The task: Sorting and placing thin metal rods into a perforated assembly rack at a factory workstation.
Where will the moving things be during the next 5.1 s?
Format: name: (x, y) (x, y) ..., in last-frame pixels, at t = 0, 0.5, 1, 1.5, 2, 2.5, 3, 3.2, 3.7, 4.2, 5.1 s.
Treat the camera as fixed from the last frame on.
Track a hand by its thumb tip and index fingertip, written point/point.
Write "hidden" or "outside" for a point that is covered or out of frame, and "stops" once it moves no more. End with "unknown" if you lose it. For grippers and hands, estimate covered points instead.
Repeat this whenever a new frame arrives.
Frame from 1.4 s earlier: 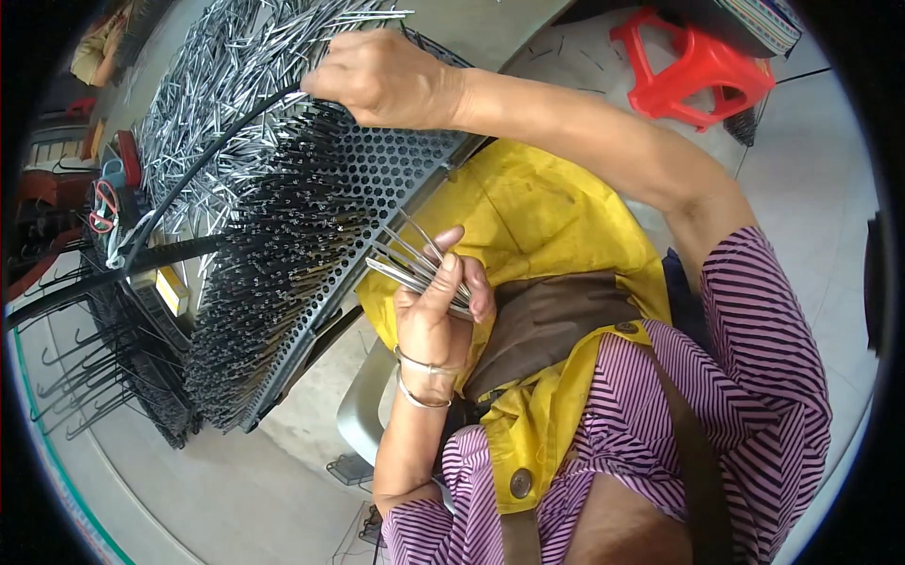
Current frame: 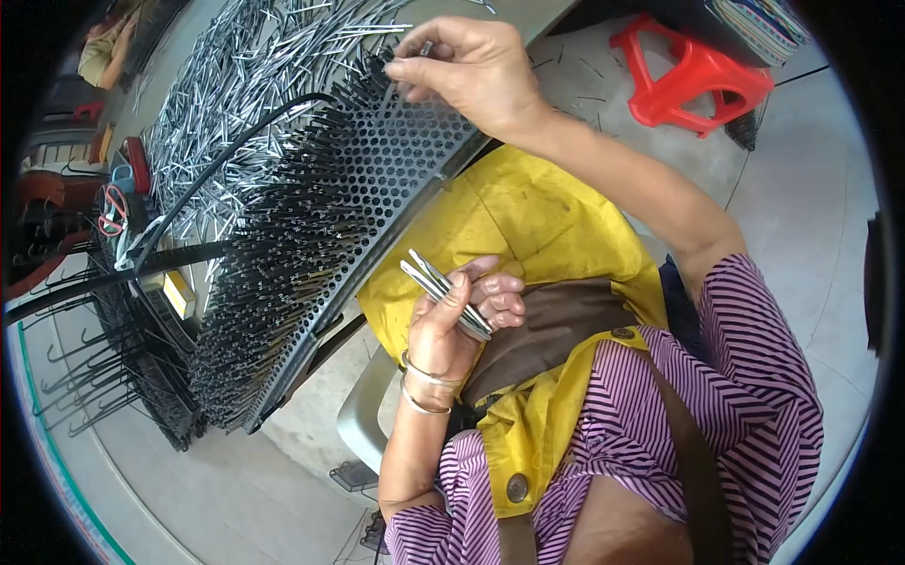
few thin metal rods: (392, 99) (348, 102) hidden hidden hidden hidden hidden hidden hidden hidden hidden
pair of thin metal rods: hidden hidden hidden hidden (462, 179) (472, 122) (431, 51) (423, 42) hidden hidden hidden
left hand: (457, 274)/(492, 262) (457, 276)/(492, 262) (453, 274)/(487, 259) (471, 274)/(516, 260) outside outside (335, 535)/(357, 526) (339, 513)/(363, 496) (361, 448)/(386, 426) (354, 401)/(375, 380) (484, 275)/(513, 248)
right hand: (389, 69)/(396, 65) (353, 99)/(365, 87) (352, 113)/(356, 111) (434, 266)/(439, 262) (457, 120)/(463, 130) (480, 77)/(477, 84) (423, 25)/(427, 22) (411, 34)/(418, 26) (369, 57)/(393, 61) (390, 195)/(422, 181) (456, 196)/(453, 189)

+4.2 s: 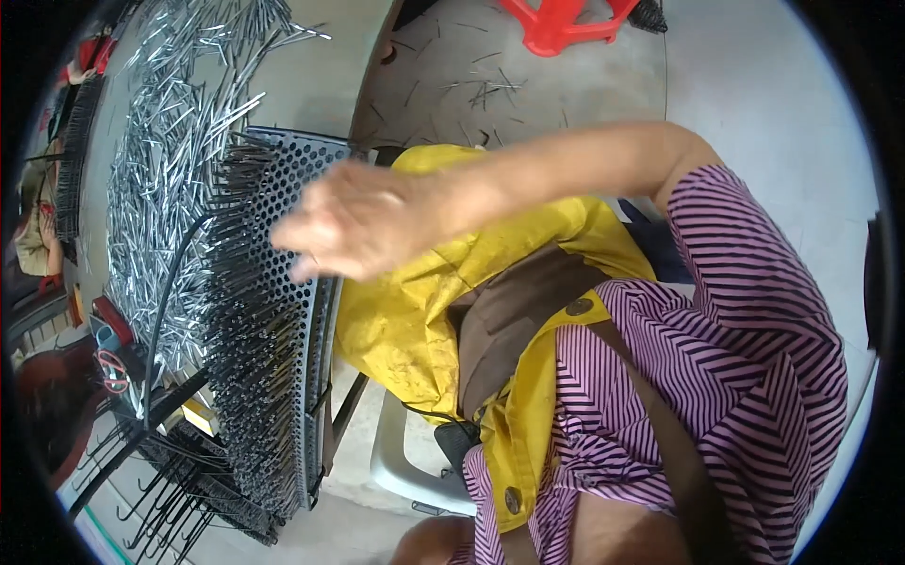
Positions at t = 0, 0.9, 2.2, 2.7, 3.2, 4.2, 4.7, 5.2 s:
left hand: (348, 470)/(362, 443) (414, 312)/(442, 264) (409, 308)/(425, 288) (417, 321)/(431, 305) (433, 329)/(456, 318) (360, 430)/(363, 389) (205, 180)/(156, 202) (196, 253)/(186, 265)
right hand: (304, 271)/(326, 243) (357, 248)/(354, 239) (279, 139)/(307, 116) (316, 37)/(326, 23) (264, 21)/outside (250, 68)/(246, 58) (293, 63)/(293, 59) (290, 64)/(296, 64)

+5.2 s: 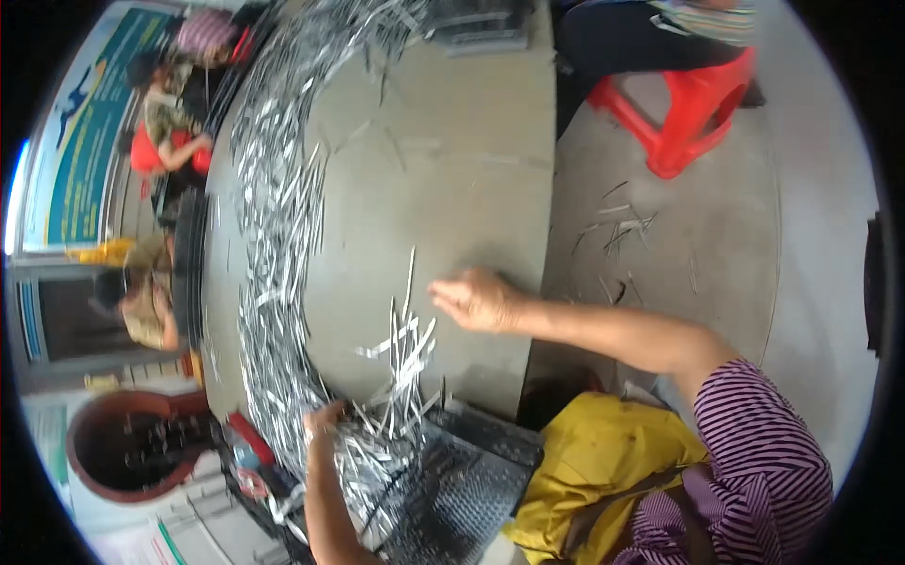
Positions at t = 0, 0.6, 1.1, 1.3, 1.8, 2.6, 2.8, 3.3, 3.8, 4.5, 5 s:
large bundle of metal rods: hidden hidden (293, 414) (283, 413) (289, 424) (507, 545) (535, 542) outside (530, 562) (535, 563) (536, 558)
thin metal rod: hidden hidden hidden hidden hidden hidden hidden hidden hidden (478, 563) (422, 488)
left hand: (342, 409)/(330, 412) (344, 422)/(321, 425) (319, 447)/(294, 436) (304, 453)/(258, 431) (296, 456)/(289, 449) (546, 545)/(538, 542) (571, 544)/(558, 538) (567, 563)/(557, 551) (550, 557)/(545, 552) (558, 556)/(550, 551) (563, 554)/(556, 549)
right hand: (437, 300)/(442, 298) (446, 282)/(445, 276) (437, 281)/(435, 275) (442, 276)/(440, 272) (442, 271)/(442, 266) outside/(397, 497) (484, 550)/(449, 531) outside outside/(523, 563) outside/(472, 552) (389, 484)/(397, 469)

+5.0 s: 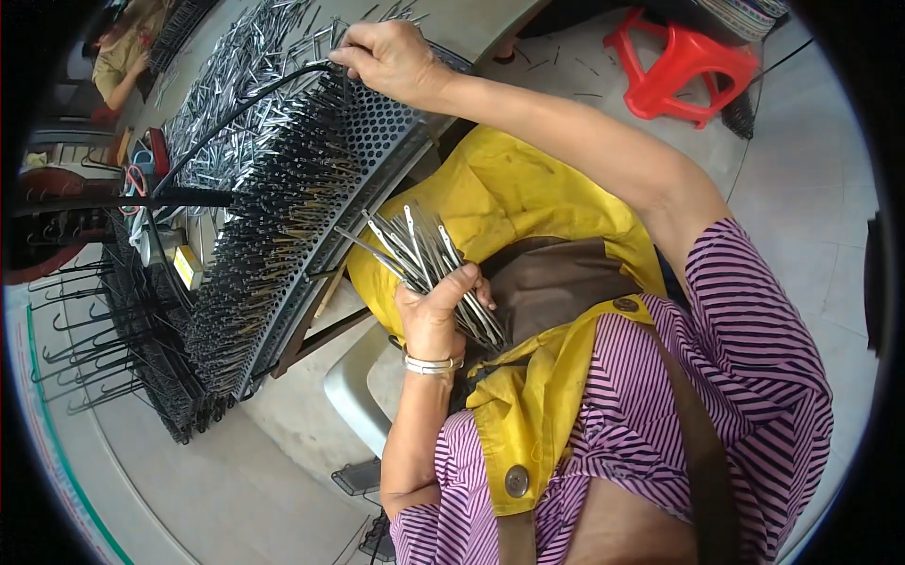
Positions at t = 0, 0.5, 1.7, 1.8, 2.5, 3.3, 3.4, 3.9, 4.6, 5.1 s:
large bundle of metal rods: (431, 271) (428, 275) (426, 274) (426, 272) (429, 273) (432, 271) (432, 268) (439, 265) (447, 255) (452, 256)
left hand: (472, 270)/(462, 265) (462, 268)/(456, 266) (462, 269)/(452, 266) (461, 270)/(451, 267) (462, 268)/(452, 263) (471, 267)/(453, 259) (471, 268)/(453, 261) (475, 262)/(459, 258) (485, 262)/(480, 259) (495, 268)/(489, 261)
right hand: (331, 54)/(344, 56) (321, 87)/(327, 86) (330, 89)/(332, 90) (329, 93)/(330, 94) (331, 89)/(327, 89) (398, 194)/(413, 193) (390, 167)/(406, 167) (405, 151)/(408, 155) (334, 62)/(344, 59) (350, 150)/(376, 150)

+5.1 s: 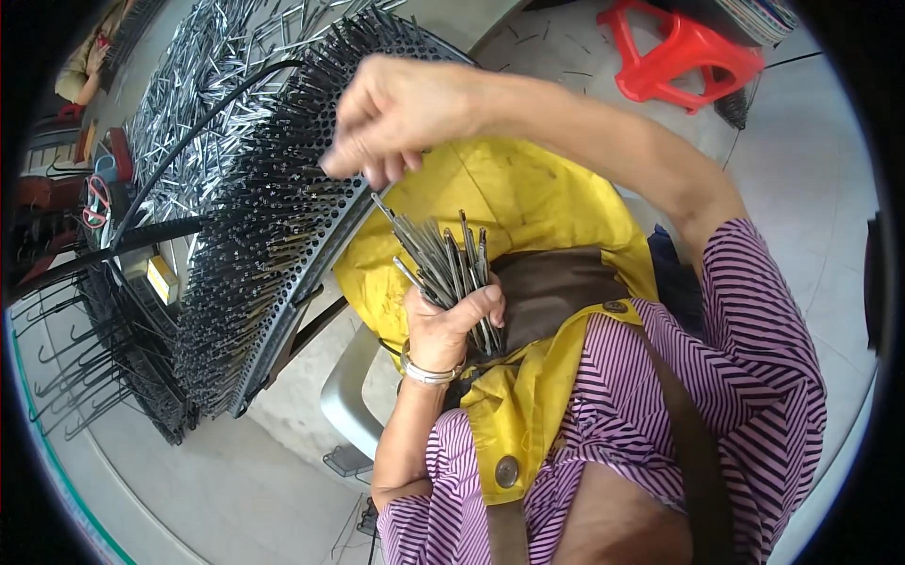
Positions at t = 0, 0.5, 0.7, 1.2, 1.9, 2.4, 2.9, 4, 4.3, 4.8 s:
large bundle of metal rods: (450, 277) (447, 271) (437, 269) (433, 264) (434, 264) (431, 269) (425, 273) (435, 276) stops
thin metal rod: hidden (365, 69) (329, 64) hidden hidden hidden hidden hidden hidden hidden
few thin metal rods: hidden hidden hidden hidden hidden hidden hidden (407, 28) (375, 31) (348, 34)
left hand: (496, 290)/(489, 280) (489, 281)/(479, 274) (481, 276)/(469, 269) (476, 271)/(464, 263) (476, 268)/(464, 259) (474, 269)/(462, 260) (459, 270)/(448, 259) (473, 269)/(458, 262) stops
right hand: (332, 168)/(361, 162) (352, 37)/(364, 47) (311, 30)/(336, 28) (284, 95)/(291, 88) (407, 206)/(421, 209) (336, 29)/(359, 31) (333, 98)/(340, 90) outside (371, 4)/(370, 0) (346, 28)/(350, 21)

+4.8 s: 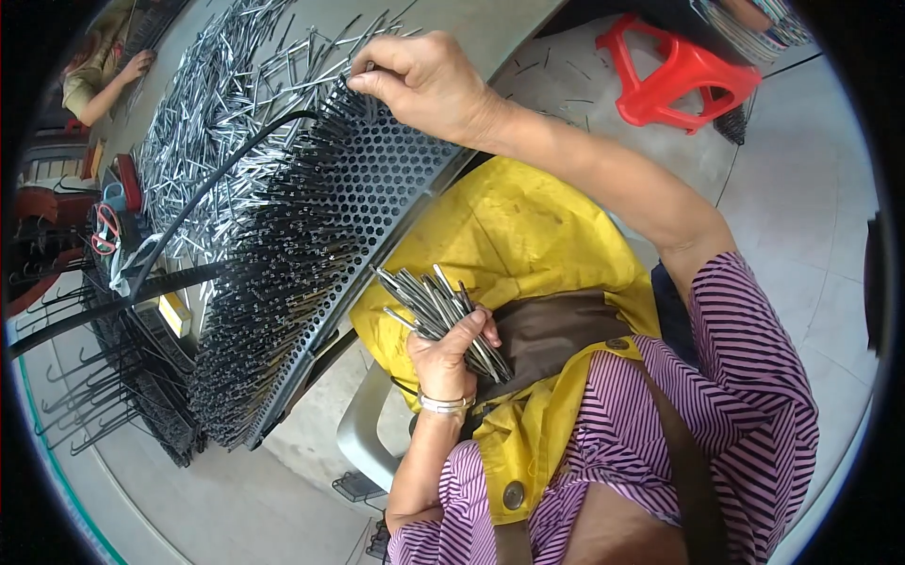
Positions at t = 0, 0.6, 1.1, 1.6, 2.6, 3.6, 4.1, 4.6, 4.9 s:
right hand: (352, 81)/(356, 73) (348, 109)/(353, 103) (415, 246)/(422, 226) (458, 259)/(460, 261) (338, 121)/(336, 116) (412, 89)/(414, 90) (339, 106)/(343, 103) (426, 261)/(427, 237) (441, 259)/(442, 256)

